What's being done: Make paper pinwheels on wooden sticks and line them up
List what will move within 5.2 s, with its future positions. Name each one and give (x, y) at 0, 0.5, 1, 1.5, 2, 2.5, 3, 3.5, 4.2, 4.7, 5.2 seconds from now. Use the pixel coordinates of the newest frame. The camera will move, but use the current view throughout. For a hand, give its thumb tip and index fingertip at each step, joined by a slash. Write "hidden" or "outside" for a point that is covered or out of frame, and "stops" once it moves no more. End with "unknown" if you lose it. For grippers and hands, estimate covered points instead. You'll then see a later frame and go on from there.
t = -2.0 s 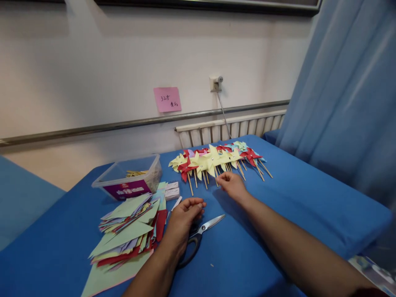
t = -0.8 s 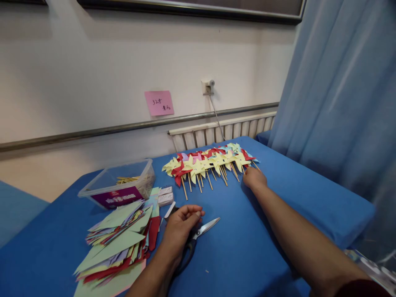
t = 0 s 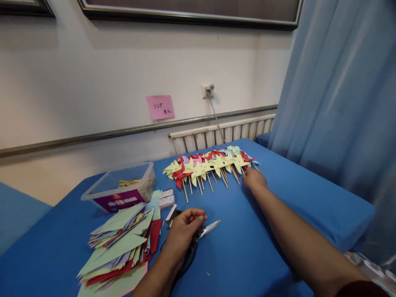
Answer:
light green paper square (pinwheel blades): (121, 219) (121, 219) (121, 219) (121, 219) (121, 219) (121, 219) (121, 219) (121, 219) (121, 219) (132, 219) (129, 217)
left hand: (206, 216)/(205, 214) (207, 217)/(205, 216) (204, 216)/(204, 216) (197, 216)/(198, 219) (198, 218)/(195, 227) (174, 204)/(173, 213) (174, 205)/(174, 208) (181, 207)/(181, 208) (180, 208)/(182, 206) (135, 224)/(128, 220) (120, 222)/(120, 216)
right hand: (247, 175)/(246, 176) (246, 175)/(245, 176) (218, 186)/(216, 185) (194, 198)/(193, 204) (188, 212)/(192, 216) (189, 214)/(192, 218) (189, 225)/(183, 224) (191, 225)/(186, 226) (189, 222)/(183, 223) (188, 227)/(184, 227) (187, 231)/(182, 234)

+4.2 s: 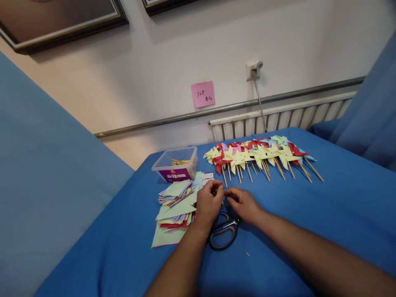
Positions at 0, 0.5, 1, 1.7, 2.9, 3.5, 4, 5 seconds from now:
light green paper square (pinwheel blades): (175, 189) (182, 186) (181, 184) (180, 180) (230, 189) (229, 186) (220, 189) (222, 187)
left hand: (221, 186)/(222, 185) (184, 190)/(179, 186) (175, 186)/(175, 182) (174, 185)/(177, 181) (220, 197)/(224, 192) (224, 190)/(223, 184) (221, 187)/(219, 182) (224, 188)/(225, 183)
right hand: (228, 199)/(222, 198) (226, 202)/(222, 202) (226, 205)/(221, 207) (225, 204)/(221, 205) (234, 185)/(228, 185) (235, 185)/(230, 182) (232, 191)/(231, 184) (231, 195)/(230, 198)

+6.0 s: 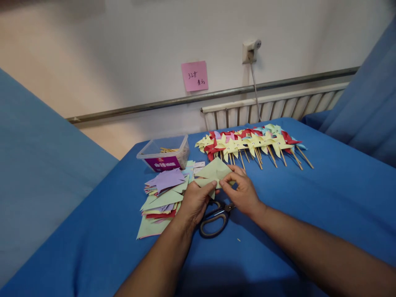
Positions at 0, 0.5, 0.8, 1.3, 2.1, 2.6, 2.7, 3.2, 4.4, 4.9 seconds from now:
light green paper square (pinwheel blades): (214, 173) (215, 173) (213, 174) (222, 188) (222, 178) (221, 180) (221, 181) (208, 176) (213, 177) (212, 176)
left hand: (219, 182)/(219, 174) (220, 181)/(220, 174) (219, 182)/(218, 175) (222, 193)/(224, 190) (221, 183)/(218, 185) (221, 184)/(218, 185) (221, 184)/(218, 185) (208, 178)/(207, 176) (218, 183)/(213, 185) (216, 183)/(212, 185)
right hand: (222, 182)/(223, 187) (222, 182)/(223, 187) (223, 180)/(224, 181) (222, 190)/(219, 174) (223, 178)/(227, 172) (221, 181)/(225, 175) (220, 181)/(224, 175) (227, 187)/(216, 176) (222, 183)/(224, 187) (222, 183)/(223, 186)

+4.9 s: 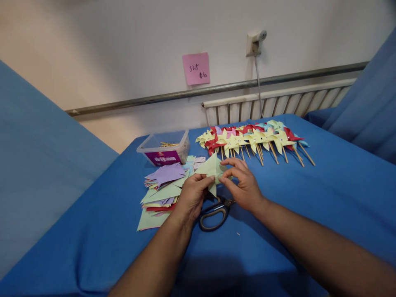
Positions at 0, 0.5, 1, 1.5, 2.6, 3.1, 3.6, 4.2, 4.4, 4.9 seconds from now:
light green paper square (pinwheel blades): (212, 171) (212, 172) (212, 172) (213, 173) (224, 172) (221, 177) (208, 172) (214, 172) (214, 174) (214, 177)
left hand: (216, 178)/(211, 180) (218, 178)/(213, 180) (219, 179)/(213, 181) (218, 179)/(212, 182) (220, 177)/(216, 173) (222, 179)/(220, 179) (208, 173)/(207, 165) (215, 176)/(215, 173) (218, 178)/(218, 173) (222, 181)/(220, 180)
right hand: (222, 178)/(223, 181) (222, 179)/(223, 182) (222, 179)/(224, 183) (223, 178)/(224, 177) (226, 170)/(230, 164) (220, 176)/(225, 170) (226, 185)/(217, 170) (221, 180)/(221, 182) (221, 179)/(223, 183) (221, 181)/(226, 187)

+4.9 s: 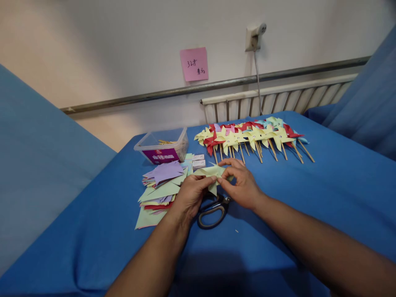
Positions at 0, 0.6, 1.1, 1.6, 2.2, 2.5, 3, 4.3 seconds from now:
light green paper square (pinwheel blades): (212, 175) (211, 176) (212, 176) (220, 187) (220, 187) (220, 172) (219, 177) (206, 171)
left hand: (220, 178)/(218, 178) (218, 179)/(218, 180) (219, 178)/(217, 178) (220, 187)/(222, 183) (220, 187)/(217, 186) (216, 174)/(216, 173) (222, 178)/(221, 172) (209, 170)/(208, 166)
right hand: (220, 179)/(224, 184) (219, 181)/(222, 184) (222, 179)/(224, 184) (220, 180)/(220, 171) (217, 184)/(218, 174) (222, 169)/(227, 162) (218, 174)/(223, 167) (220, 180)/(217, 177)

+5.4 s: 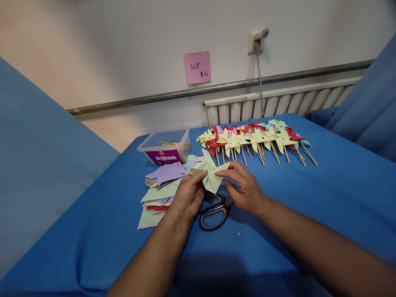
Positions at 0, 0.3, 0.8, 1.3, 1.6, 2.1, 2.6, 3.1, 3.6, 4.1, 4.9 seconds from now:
light green paper square (pinwheel blades): (210, 172) (211, 172) (215, 173) (216, 174) (216, 174) (218, 176) (219, 177) (218, 178) (209, 171) (197, 167) (198, 167)
left hand: (210, 171)/(210, 166) (213, 172)/(213, 168) (218, 176)/(218, 172) (220, 176)/(219, 173) (221, 176)/(220, 172) (222, 179)/(221, 175) (224, 181)/(223, 180) (224, 181)/(224, 180) (210, 172)/(210, 170) (198, 167)/(196, 164) (199, 168)/(198, 164)
right hand: (226, 183)/(215, 174) (221, 182)/(218, 181) (224, 178)/(226, 182) (224, 178)/(227, 182) (224, 178)/(227, 182) (222, 176)/(228, 170) (221, 177)/(225, 171) (221, 178)/(224, 172) (230, 165)/(231, 167) (211, 185)/(207, 183) (207, 186)/(208, 186)

